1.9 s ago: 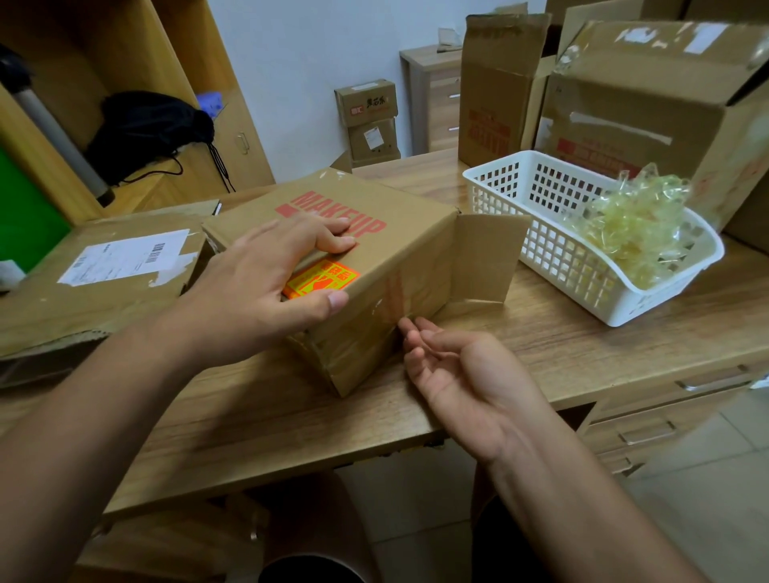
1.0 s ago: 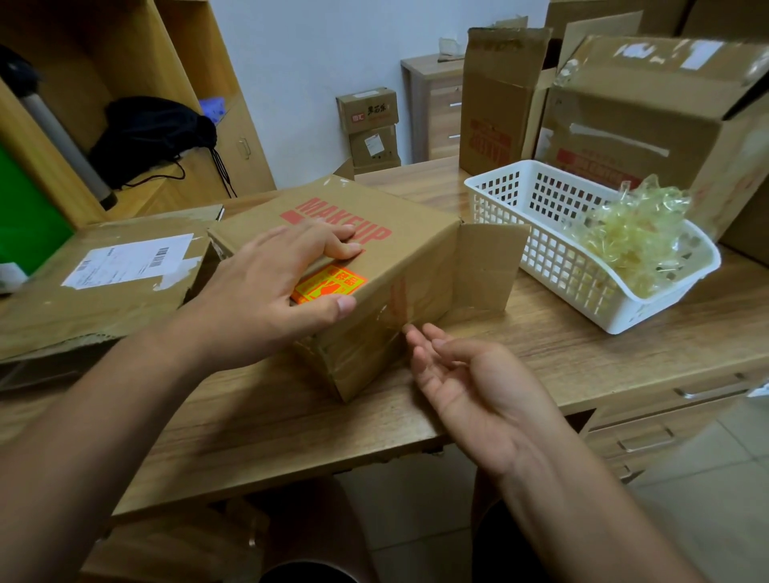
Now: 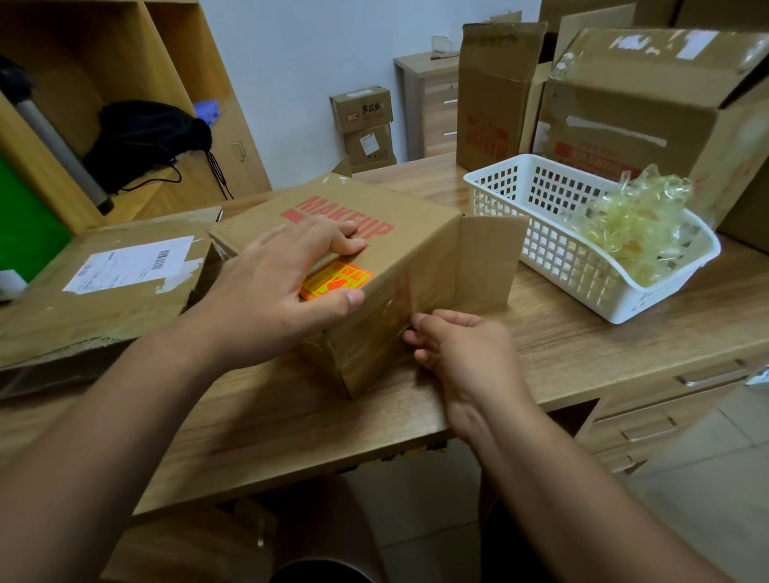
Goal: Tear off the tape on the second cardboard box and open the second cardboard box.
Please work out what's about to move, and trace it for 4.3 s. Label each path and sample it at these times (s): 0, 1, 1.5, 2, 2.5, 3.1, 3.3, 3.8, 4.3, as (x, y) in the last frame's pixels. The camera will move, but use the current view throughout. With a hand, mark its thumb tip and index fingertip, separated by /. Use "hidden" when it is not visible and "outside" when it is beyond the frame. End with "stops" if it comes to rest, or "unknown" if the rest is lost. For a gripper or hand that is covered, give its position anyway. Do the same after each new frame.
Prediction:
strip of clear packing tape: (392, 325) (394, 324) (402, 326) (402, 325) (404, 323) (404, 324) (407, 325) (409, 322) (402, 328)
right hand: (411, 315)/(420, 312) (410, 320)/(431, 302) (428, 308)/(425, 306) (441, 308)/(444, 297) (439, 304)/(445, 293) (433, 300)/(444, 292) (431, 301)/(437, 290) (434, 304)/(440, 293) (414, 319)/(415, 325)

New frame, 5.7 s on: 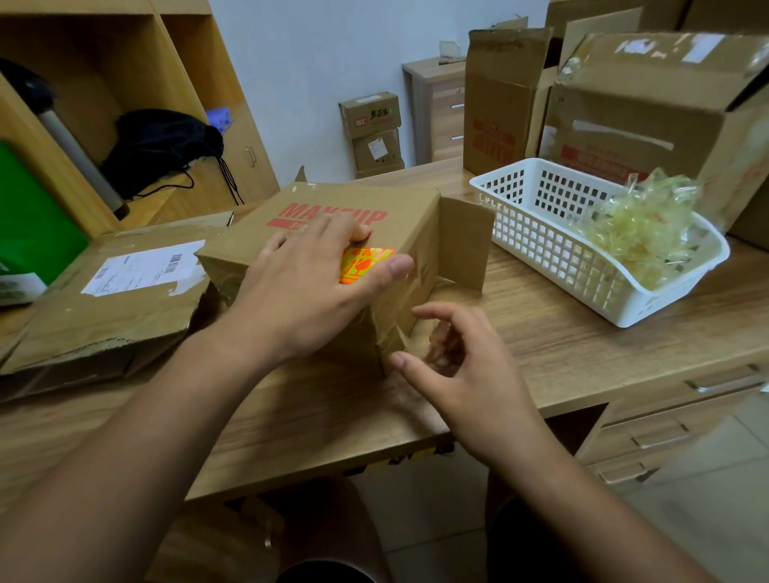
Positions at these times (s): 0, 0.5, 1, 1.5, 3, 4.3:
MAKEUP cardboard box with orange sticker: (348, 258) (348, 262) (346, 258) (356, 266) (366, 265) (360, 255)
strip of clear packing tape: (399, 339) (410, 337) (434, 363) (450, 337) (441, 331) (415, 339)
left hand: (401, 258)/(369, 233) (395, 303)/(382, 215) (431, 285)/(391, 210) (380, 276)/(374, 219) (376, 276)/(381, 217) (381, 264)/(379, 214)
right hand: (394, 355)/(412, 309) (414, 339)/(406, 326) (419, 378)/(438, 370) (464, 347)/(439, 326) (448, 319)/(435, 314) (431, 330)/(419, 316)

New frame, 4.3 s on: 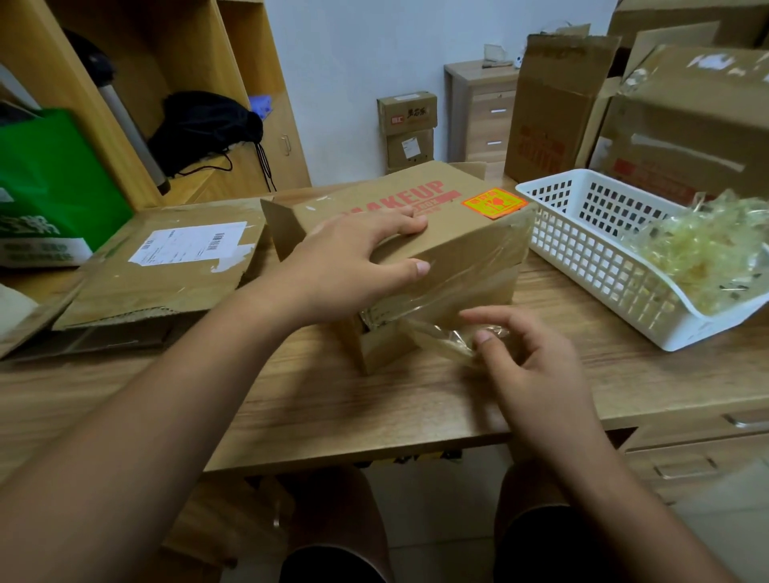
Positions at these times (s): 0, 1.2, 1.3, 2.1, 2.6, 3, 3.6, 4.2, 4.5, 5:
MAKEUP cardboard box with orange sticker: (406, 250) (398, 252) (392, 253) (389, 259) (382, 258) (381, 259) (378, 255) (380, 244) stops
strip of clear packing tape: (454, 339) (467, 343) (482, 342) (383, 376) (442, 350) (400, 376) (525, 338) (515, 301) (522, 281) (527, 239)
left hand: (428, 261)/(429, 211) (422, 302)/(433, 218) (427, 287)/(434, 217) (474, 265)/(440, 221) (464, 271)/(433, 223) (466, 268)/(433, 221) (463, 269)/(429, 222) (454, 261)/(447, 212) (492, 314)/(497, 262) (466, 270)/(467, 258)
right hand: (471, 332)/(461, 316) (464, 342)/(479, 336) (477, 334)/(488, 321) (374, 425)/(349, 395) (444, 346)/(444, 316) (418, 387)/(402, 383) (492, 325)/(514, 281) (501, 321)/(499, 278) (503, 299)/(502, 284) (534, 278)/(546, 232)

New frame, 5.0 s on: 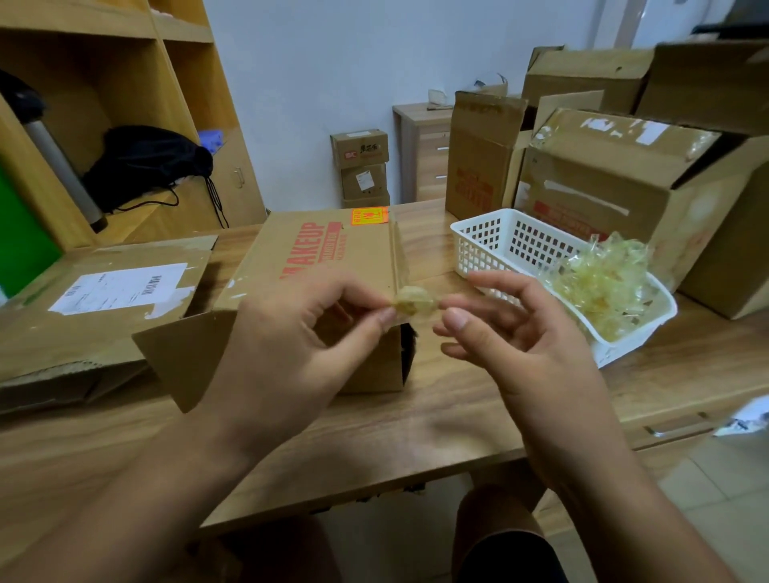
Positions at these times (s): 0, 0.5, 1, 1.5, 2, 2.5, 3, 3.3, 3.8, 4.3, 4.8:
MAKEUP cardboard box with orange sticker: (315, 288) (315, 288) (315, 288) (319, 289) (330, 294) (333, 298) (328, 298) (321, 298) (337, 295) (335, 304) (328, 306)
strip of clear packing tape: (415, 304) (457, 317) (609, 239) (616, 264) (614, 252) stops
left hand: (390, 317)/(390, 306) (420, 341)/(418, 307) (340, 288)/(331, 258) (345, 318)/(343, 271) (318, 338)/(337, 288) (264, 339)/(295, 309) (299, 395)/(295, 299) (308, 325)/(320, 289) (283, 293)/(308, 303) (277, 286)/(301, 279) (273, 284)/(299, 279)
right hand: (451, 322)/(464, 276) (465, 324)/(457, 298) (614, 228)/(610, 217) (621, 254)/(613, 238) (602, 227)/(584, 198) (454, 310)/(467, 280) (491, 295)/(478, 274) (516, 266)/(495, 229) (383, 349)/(367, 308) (347, 394)/(344, 329) (344, 384)/(319, 358)

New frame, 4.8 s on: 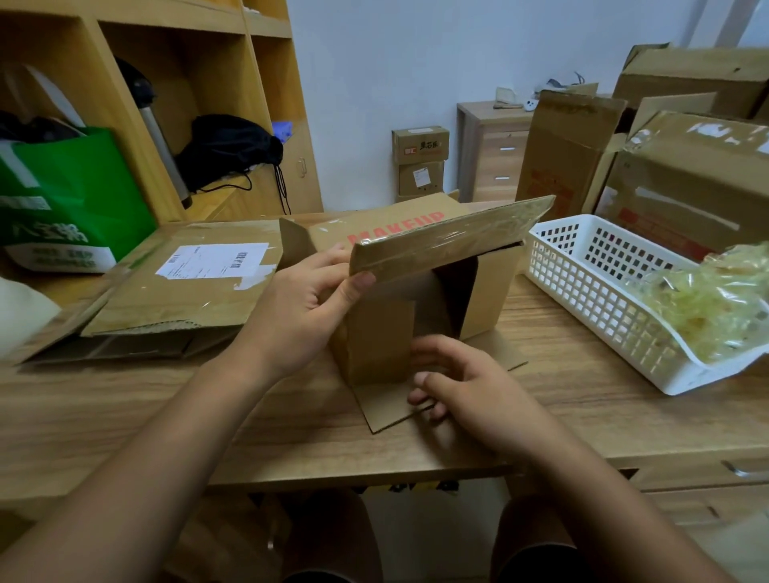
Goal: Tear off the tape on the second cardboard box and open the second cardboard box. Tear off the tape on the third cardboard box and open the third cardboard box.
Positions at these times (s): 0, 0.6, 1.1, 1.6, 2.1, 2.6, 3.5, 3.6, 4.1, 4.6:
MAKEUP cardboard box with orange sticker: (411, 295) (429, 298) (435, 316) (431, 350) (412, 350) (394, 325) (146, 259) (152, 277) (172, 294) (166, 294)
left hand: (367, 268)/(385, 266) (387, 288)/(409, 269) (410, 318)/(425, 297) (414, 406)/(433, 358) (351, 358)/(322, 322) (337, 360)/(324, 301) (85, 266)/(86, 237) (95, 279)/(98, 255) (128, 300)/(131, 290) (139, 297)/(152, 278)
right hand: (414, 371)/(396, 343) (400, 400)/(374, 355) (547, 372)/(524, 351) (550, 322)/(529, 310) (480, 347)/(497, 306) unknown

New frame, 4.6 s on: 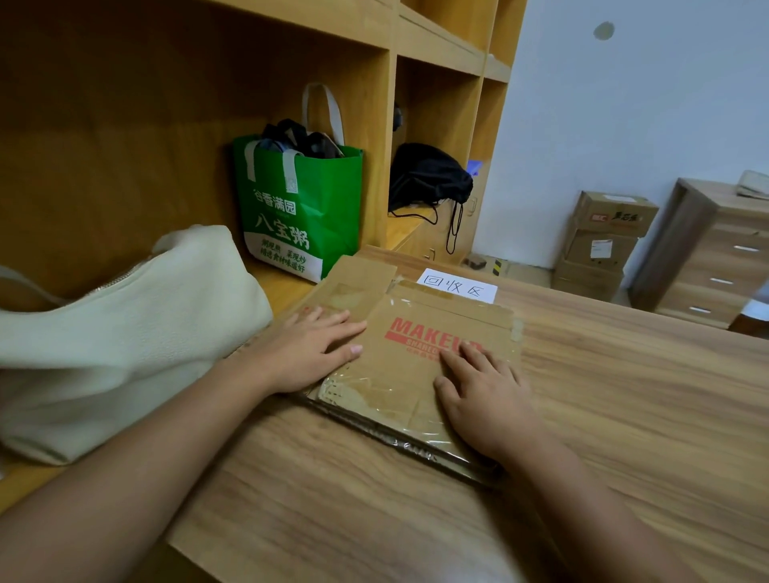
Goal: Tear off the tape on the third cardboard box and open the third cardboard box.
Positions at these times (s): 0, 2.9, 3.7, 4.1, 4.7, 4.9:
MAKEUP cardboard box with orange sticker: (390, 355) (407, 334) stops

